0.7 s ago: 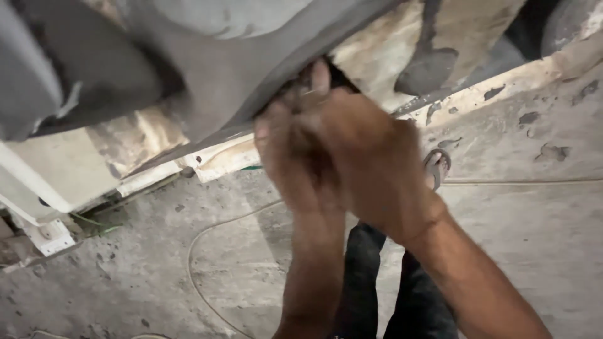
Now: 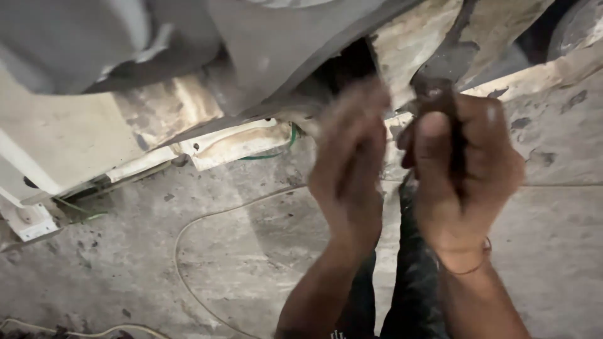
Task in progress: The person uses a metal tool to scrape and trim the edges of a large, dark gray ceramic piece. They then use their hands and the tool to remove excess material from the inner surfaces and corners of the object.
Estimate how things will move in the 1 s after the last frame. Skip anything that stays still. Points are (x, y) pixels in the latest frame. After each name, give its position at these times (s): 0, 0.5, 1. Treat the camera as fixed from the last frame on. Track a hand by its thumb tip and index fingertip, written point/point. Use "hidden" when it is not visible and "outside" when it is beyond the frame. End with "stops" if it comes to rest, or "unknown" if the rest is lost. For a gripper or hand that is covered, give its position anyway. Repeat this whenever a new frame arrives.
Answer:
small metal scraping tool: (439, 100) (440, 106) (476, 96)
left hand: (380, 137)/(386, 115) (396, 112)/(318, 42) (410, 133)/(330, 37)
right hand: (428, 114)/(424, 111) (439, 115)/(439, 124) (474, 106)/(470, 114)

